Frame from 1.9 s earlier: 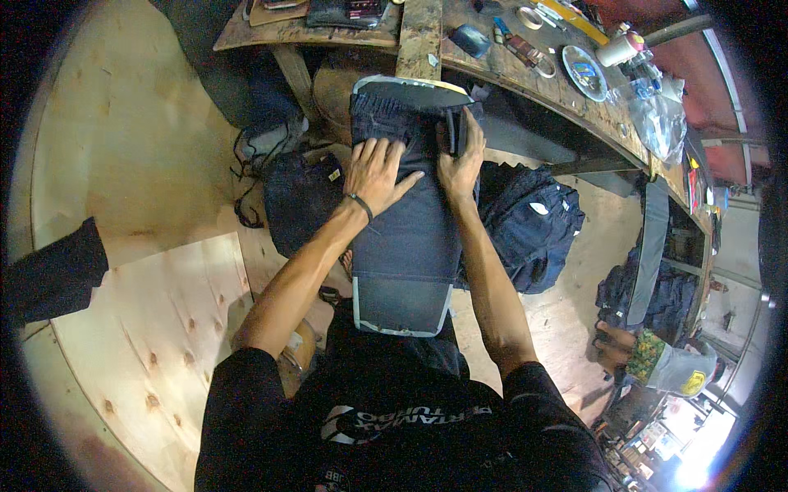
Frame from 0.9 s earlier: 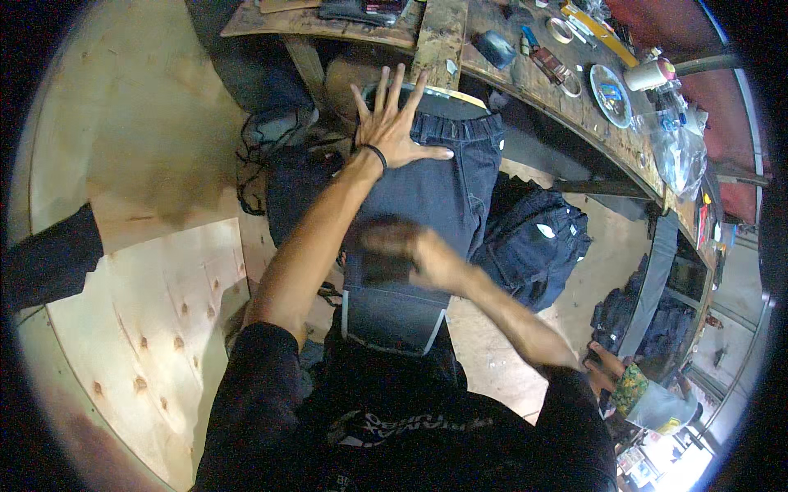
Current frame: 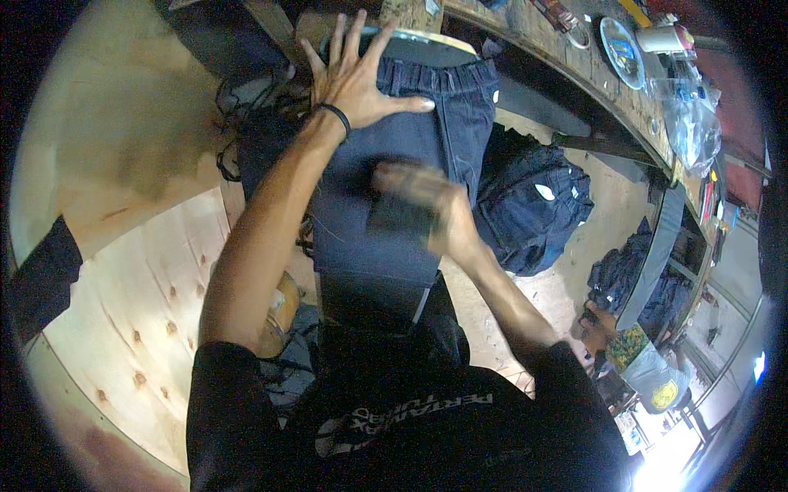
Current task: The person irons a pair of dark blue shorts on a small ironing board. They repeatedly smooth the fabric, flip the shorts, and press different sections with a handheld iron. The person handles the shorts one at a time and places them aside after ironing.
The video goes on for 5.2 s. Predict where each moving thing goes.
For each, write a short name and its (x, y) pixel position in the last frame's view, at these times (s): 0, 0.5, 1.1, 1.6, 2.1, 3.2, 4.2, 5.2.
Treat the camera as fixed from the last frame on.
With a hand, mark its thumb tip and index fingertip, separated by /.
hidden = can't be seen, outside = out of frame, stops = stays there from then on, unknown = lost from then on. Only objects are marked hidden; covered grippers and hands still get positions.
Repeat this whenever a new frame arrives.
dark blue denim shorts: (400, 160) (403, 164) (423, 170) (384, 239) (533, 254) (529, 213) stops
dark blue denim shorts: (273, 141) (273, 141) (273, 141) (273, 141) (273, 141) (296, 169) (279, 166) (376, 339)
small dark handheld pressing block: (401, 212) (390, 253) (471, 205) (454, 262) (583, 320) (430, 334) (436, 357) (421, 309)
left hand: (420, 107)/(387, 21) (429, 108)/(383, 21) (433, 93)/(393, 11) (339, 273)/(329, 247) (531, 295)/(540, 235) (284, 145)/(284, 132) (286, 155)/(281, 127) (361, 324)/(338, 317)
right hand: (390, 278)/(365, 245) (394, 293)/(362, 265) (442, 213)/(470, 171) (439, 252)/(441, 242) (583, 313)/(590, 307) (423, 330)/(437, 308) (430, 356)/(443, 342) (399, 328)/(399, 305)

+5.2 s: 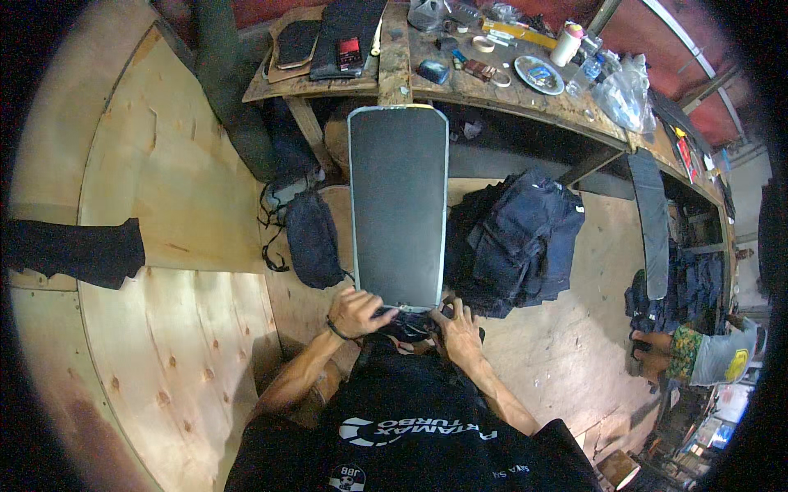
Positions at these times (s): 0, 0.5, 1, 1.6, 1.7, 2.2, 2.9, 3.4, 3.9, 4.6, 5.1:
dark blue denim shorts: (409, 327) (396, 300) (391, 273) (392, 225) (394, 227) (396, 229) (392, 219) (392, 215) (394, 220) (399, 224) (401, 226)
small dark handheld pressing block: (448, 310) (450, 253) (448, 247) (455, 236) (456, 234) (460, 232) (449, 230) (454, 229) (452, 225) (450, 209) (384, 287)
left hand: (394, 313)/(374, 309) (390, 254)/(367, 255) (414, 268)/(399, 228) (371, 237)/(361, 242) (367, 231)/(372, 235) (371, 228)/(374, 235) (435, 221)/(416, 195) (435, 200)/(420, 183) (419, 216)/(393, 197) (415, 188)/(413, 156) (421, 197)/(398, 136)
right hand: (431, 332)/(428, 310) (434, 276)/(434, 253) (440, 233)/(447, 232) (435, 229)/(456, 223) (437, 222)/(455, 219) (448, 217)/(445, 221) (429, 225)/(450, 221) (426, 223)/(451, 221) (426, 223)/(449, 219) (431, 209)/(450, 201) (395, 302)/(369, 271)

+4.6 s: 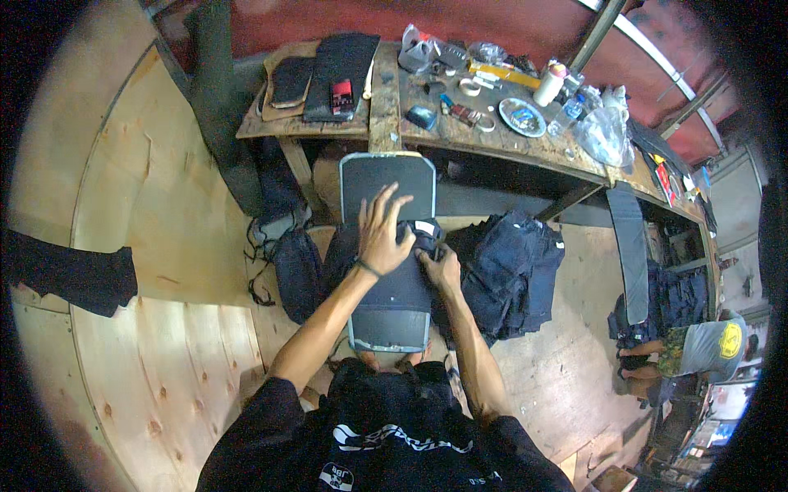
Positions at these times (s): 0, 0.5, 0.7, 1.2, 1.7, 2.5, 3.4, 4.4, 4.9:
dark blue denim shorts: (388, 268) (389, 268) (388, 264) (389, 267) (389, 268) (382, 262) (390, 278) (389, 246) (389, 250)
small dark handheld pressing block: (436, 253) (375, 328) (385, 297) (389, 323) (401, 316) (410, 231) (411, 216) (410, 183) (403, 182)
left hand: (404, 235)/(402, 205) (408, 243)/(387, 183) (407, 247)/(391, 182) (400, 247)/(388, 184) (400, 247)/(398, 186) (371, 266)/(339, 253) (369, 237)/(326, 227) (361, 130)/(344, 103) (393, 223)/(353, 185)
right hand: (418, 253)/(435, 245) (385, 342)/(360, 314) (394, 304)/(366, 278) (401, 326)/(368, 307) (401, 314)/(376, 291) (413, 243)/(408, 211) (414, 235)/(410, 196) (411, 194)/(410, 160) (411, 196)/(402, 159)

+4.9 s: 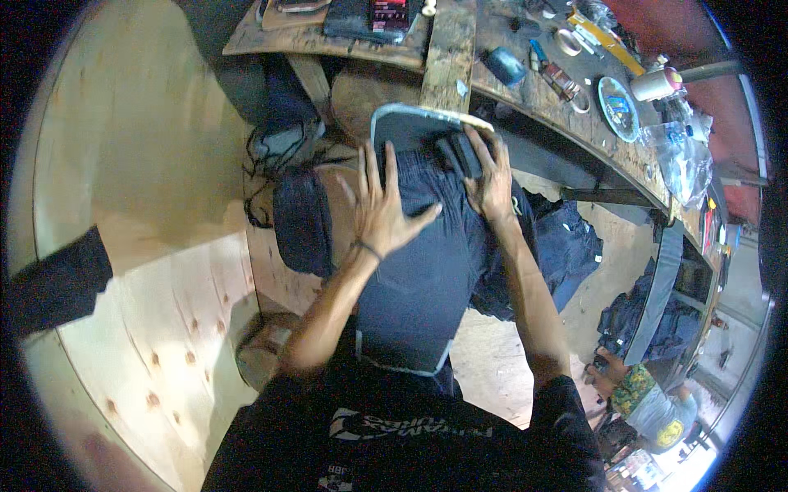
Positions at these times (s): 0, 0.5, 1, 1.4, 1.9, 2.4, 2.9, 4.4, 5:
dark blue denim shorts: (421, 252) (445, 244) (438, 247) (436, 254) (415, 300) (407, 348) (399, 339) (441, 239) (442, 243)
small dark handheld pressing block: (459, 155) (453, 305) (432, 350) (457, 298) (482, 334) (454, 365) (459, 357) (425, 318) (392, 338)
left hand: (433, 214)/(387, 151) (450, 211)/(417, 128) (454, 209)/(419, 130) (458, 201)/(421, 127) (349, 298)/(348, 287) (418, 333)/(435, 319) (321, 327)/(309, 315) (467, 208)/(439, 136) (475, 201)/(464, 150)
right hand: (464, 174)/(467, 126) (438, 325)/(428, 284) (427, 356)/(413, 323) (447, 307)/(451, 270) (463, 335)/(477, 313) (438, 364)/(457, 344) (439, 359)/(465, 339) (418, 351)/(403, 317) (394, 342)/(374, 313)

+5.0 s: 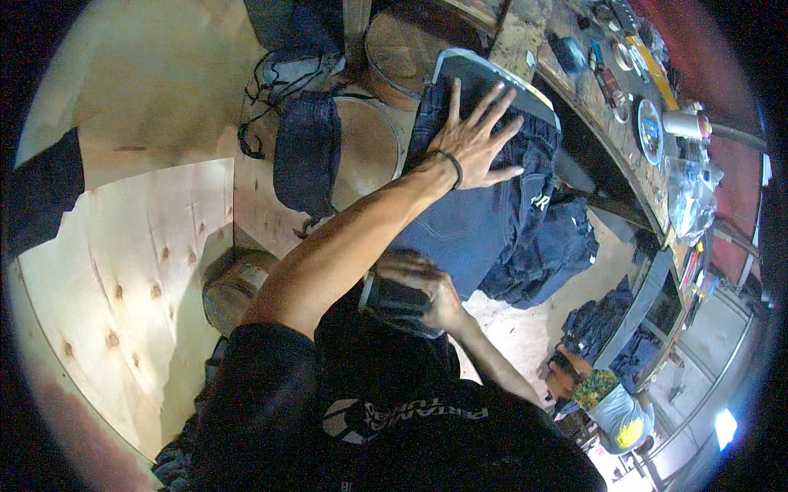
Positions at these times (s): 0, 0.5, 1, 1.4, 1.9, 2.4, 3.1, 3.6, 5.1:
dark blue denim shorts: (474, 203) (470, 198) (478, 193) (466, 206) (438, 241) (415, 260) (429, 200) (429, 206) (411, 264)
small dark handheld pressing block: (400, 295) (428, 306) (433, 257) (534, 225) (481, 261) (417, 314) (401, 244) (387, 305) hidden
left hand: (519, 169)/(518, 117) (510, 154)/(501, 95) (507, 153)/(503, 93) (509, 144)/(498, 90) (371, 273)/(368, 253) (389, 308)/(415, 265) (486, 231)/(543, 171) (492, 225)/(540, 162) (348, 263)/(341, 246)
right hand: (401, 300)/(386, 265) (424, 314)/(411, 273) (440, 264)/(419, 229) (501, 222)/(527, 195) (468, 274)/(499, 252) (417, 309)/(440, 279) (387, 281)/(381, 238) (390, 312)/(379, 275) (370, 258)/(358, 227)

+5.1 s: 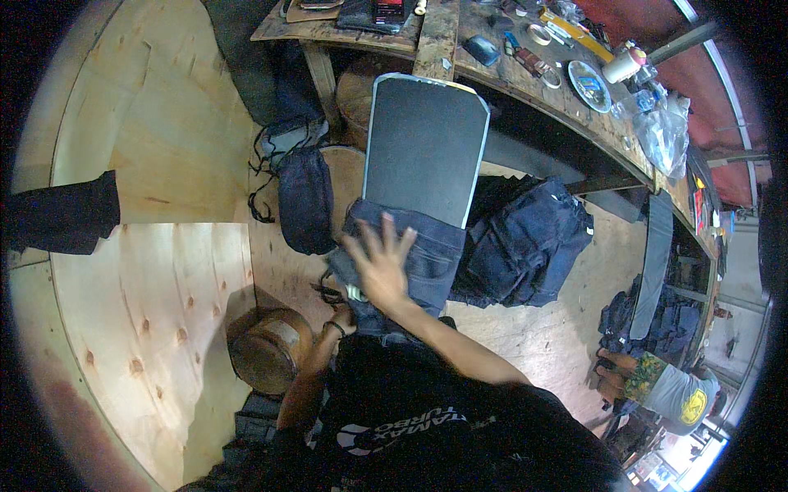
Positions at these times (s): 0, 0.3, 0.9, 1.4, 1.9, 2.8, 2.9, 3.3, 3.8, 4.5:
dark blue denim shorts: (404, 264) (420, 244) (414, 208) (410, 208) (409, 207) (426, 197) (422, 201) (421, 200) (430, 196) (405, 276)
small dark handheld pressing block: hidden (365, 223) (439, 146) (448, 140) (459, 140) (406, 250) (408, 288) (421, 260) (410, 235) (467, 263)
left hand: (348, 275)/(343, 266) (371, 229)/(350, 204) (420, 200)/(400, 172) (414, 192)/(406, 166) (430, 179)/(404, 150) (435, 171)/(393, 99) (435, 171)/(393, 100) (433, 170)/(395, 102) (444, 169)/(405, 103) (370, 284)/(363, 264)
right hand: (363, 259)/(346, 231) (368, 230)/(375, 180) (446, 164)/(454, 123) (445, 159)/(460, 122) (452, 156)/(472, 123) (414, 278)/(388, 254) (416, 278)/(391, 253) (417, 289)/(401, 257) (392, 304)/(375, 270) (452, 259)/(456, 251)

